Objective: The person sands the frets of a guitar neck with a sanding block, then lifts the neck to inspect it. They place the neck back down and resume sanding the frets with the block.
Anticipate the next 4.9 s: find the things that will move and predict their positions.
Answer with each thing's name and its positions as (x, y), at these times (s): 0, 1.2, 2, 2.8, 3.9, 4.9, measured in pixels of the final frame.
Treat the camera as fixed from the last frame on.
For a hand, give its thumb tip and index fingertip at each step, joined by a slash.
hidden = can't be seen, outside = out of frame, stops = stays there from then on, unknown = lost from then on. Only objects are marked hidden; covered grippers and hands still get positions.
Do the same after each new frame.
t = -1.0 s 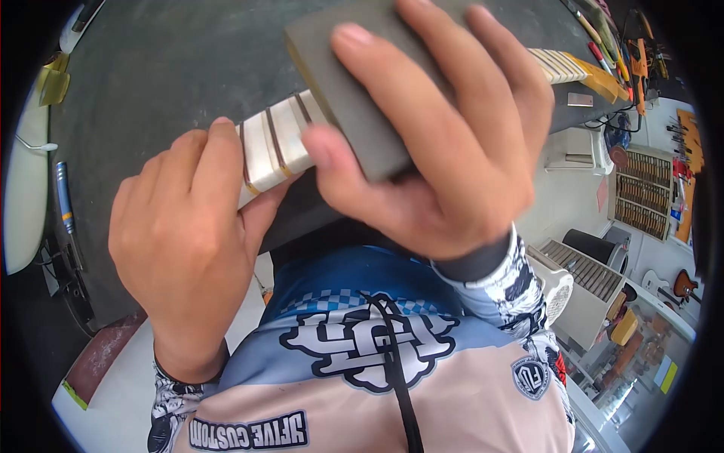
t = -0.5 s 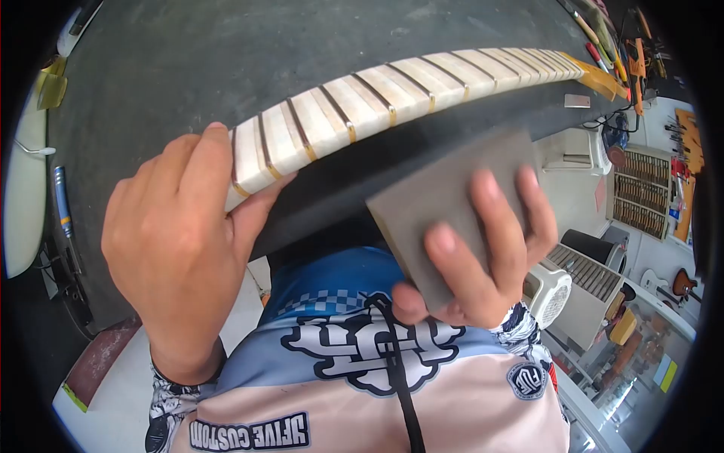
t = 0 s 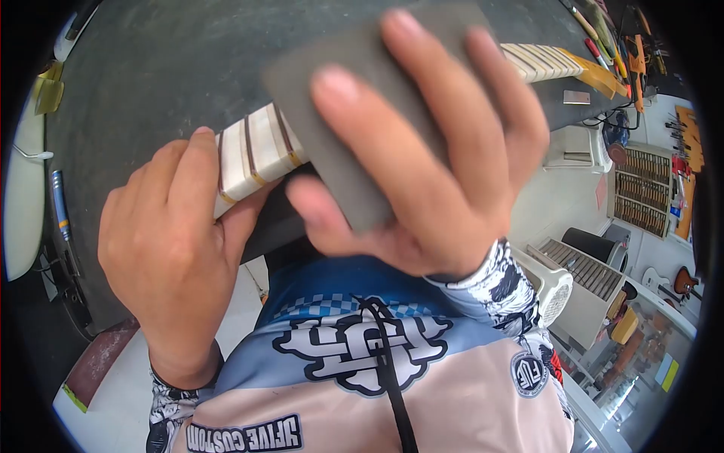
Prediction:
gray sanding block: (379, 113) (361, 84) (455, 215) (423, 160) (406, 151) (427, 182)
guitar neck with white taped fretboard: (379, 95) (376, 91) (405, 86) (400, 86) (390, 88) (379, 95)
left hand: (241, 188)/(205, 135) (233, 190)/(208, 133) (250, 182)/(211, 131) (245, 187)/(211, 132) (259, 184)/(210, 132) (245, 184)/(209, 136)
right hand: (308, 202)/(355, 97) (309, 156)/(337, 70) (376, 329)/(435, 234) (342, 221)/(387, 125) (313, 217)/(378, 94) (353, 240)/(420, 129)

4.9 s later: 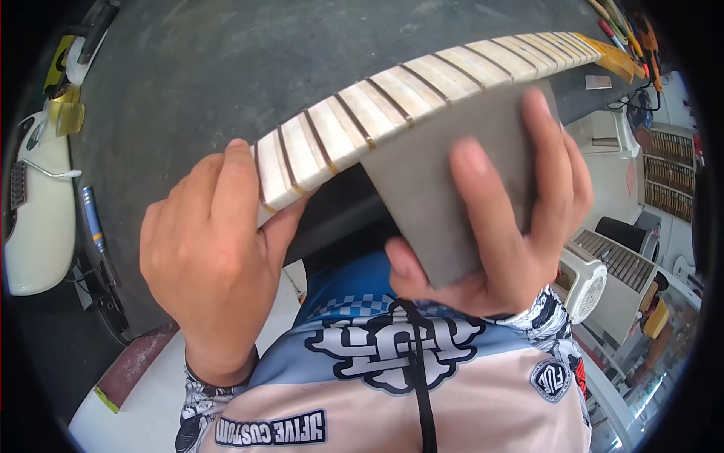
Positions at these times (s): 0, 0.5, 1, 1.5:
gray sanding block: (458, 181) (411, 127) (474, 202) (443, 171)
guitar neck with white taped fretboard: (405, 96) (396, 103) (393, 101) (385, 105)
right hand: (389, 240)/(447, 131) (378, 172)/(389, 61) (416, 273)/(481, 156) (391, 202)/(422, 87)

